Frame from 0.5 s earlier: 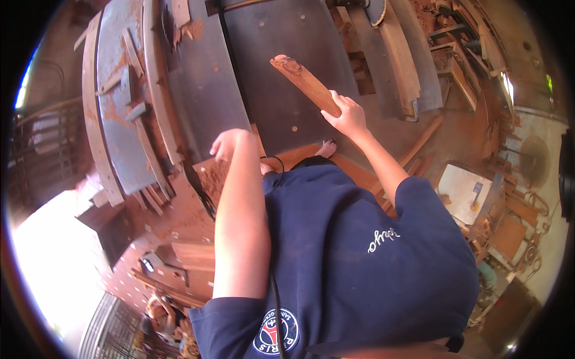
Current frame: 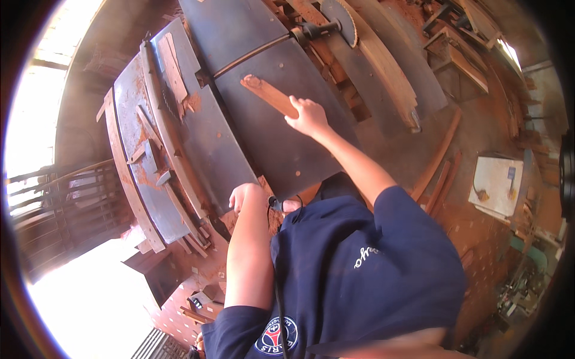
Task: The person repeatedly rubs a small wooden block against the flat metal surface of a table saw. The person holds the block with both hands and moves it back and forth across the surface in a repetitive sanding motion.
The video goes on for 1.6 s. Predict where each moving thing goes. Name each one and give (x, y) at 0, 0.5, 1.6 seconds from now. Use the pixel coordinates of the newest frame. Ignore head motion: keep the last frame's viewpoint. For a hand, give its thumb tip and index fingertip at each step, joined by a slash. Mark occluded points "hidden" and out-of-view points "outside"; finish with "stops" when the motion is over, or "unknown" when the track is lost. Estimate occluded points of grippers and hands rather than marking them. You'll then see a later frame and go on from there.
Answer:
long reddish wooden block: (277, 100) (318, 122) (297, 106)
right hand: (287, 118)/(291, 97) (334, 140)/(333, 117) (302, 117)/(303, 96)

